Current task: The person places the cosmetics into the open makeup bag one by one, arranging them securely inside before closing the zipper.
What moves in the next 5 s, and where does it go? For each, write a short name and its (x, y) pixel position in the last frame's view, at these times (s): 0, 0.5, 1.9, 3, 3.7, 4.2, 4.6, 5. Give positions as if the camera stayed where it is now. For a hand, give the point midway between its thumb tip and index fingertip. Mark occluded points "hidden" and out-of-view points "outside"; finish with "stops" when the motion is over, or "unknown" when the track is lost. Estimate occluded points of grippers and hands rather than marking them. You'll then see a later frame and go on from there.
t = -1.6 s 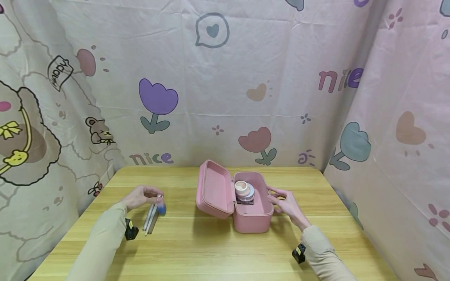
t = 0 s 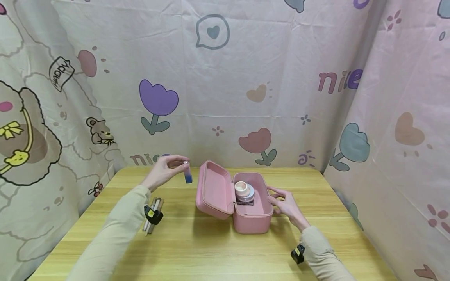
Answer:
small pink and blue gradient bottle: (188, 173) (206, 168) (248, 171) (260, 188) (259, 192) stops
left hand: (183, 164) (203, 160) (247, 164) (259, 182) (258, 189) (256, 186) (255, 181) (250, 166)

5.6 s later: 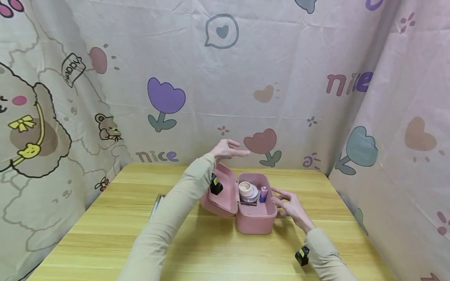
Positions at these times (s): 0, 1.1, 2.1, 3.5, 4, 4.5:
rose-gold cosmetic pencil: (160, 213) (160, 213) hidden (166, 204) (174, 195) (178, 183)
left hand: (240, 150) (171, 168) (158, 204) (159, 204) (167, 189) (170, 174)

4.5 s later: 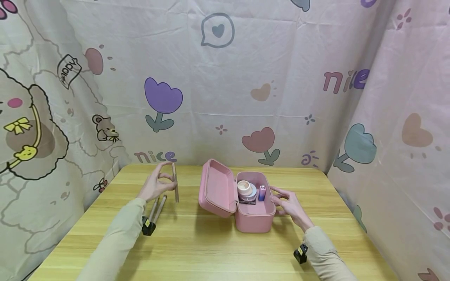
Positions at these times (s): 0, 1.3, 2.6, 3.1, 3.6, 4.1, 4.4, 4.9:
rose-gold cosmetic pencil: (176, 183) (230, 168) (256, 201) (258, 202) (259, 208) stops
left hand: (168, 174) (229, 159) (256, 196) (254, 201) (252, 201) (250, 199) (251, 195) (239, 177)

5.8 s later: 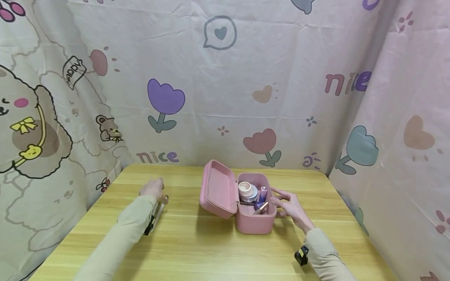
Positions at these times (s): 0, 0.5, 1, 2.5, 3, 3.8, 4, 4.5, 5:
white makeup brush: (160, 212) (160, 212) (162, 208) (175, 193) (188, 166) (233, 170) (239, 173) (249, 184) (251, 192)
left hand: (157, 197) (156, 209) (156, 210) (170, 190) (183, 163) (231, 166) (237, 170) (248, 180) (251, 191)

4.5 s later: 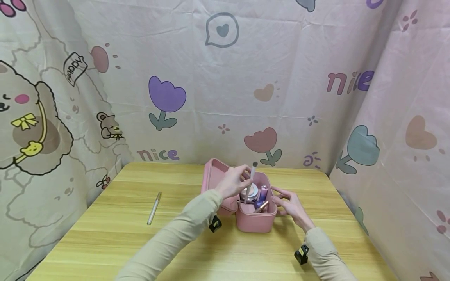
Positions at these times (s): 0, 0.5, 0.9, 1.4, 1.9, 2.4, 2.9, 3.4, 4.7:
white makeup brush: (250, 183) (252, 191) (253, 194) (253, 197) (254, 200) (258, 205) stops
left hand: (249, 179) (252, 190) (252, 193) (250, 199) (248, 205) (247, 205) (247, 198) (232, 175) (151, 188)

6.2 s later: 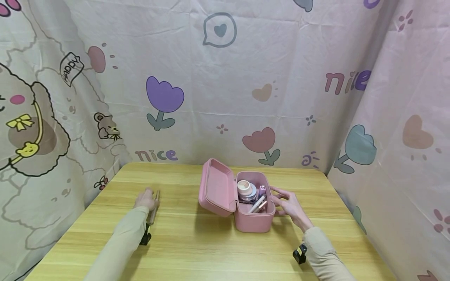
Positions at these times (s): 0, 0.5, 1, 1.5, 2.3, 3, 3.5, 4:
white cosmetic pen with gold cap: (155, 207) (161, 194) (173, 178) (201, 169) (235, 172) (246, 194) (248, 197) (251, 203)
left hand: (147, 198) (154, 187) (164, 168) (196, 158) (234, 163) (247, 183) (247, 192) (246, 195)

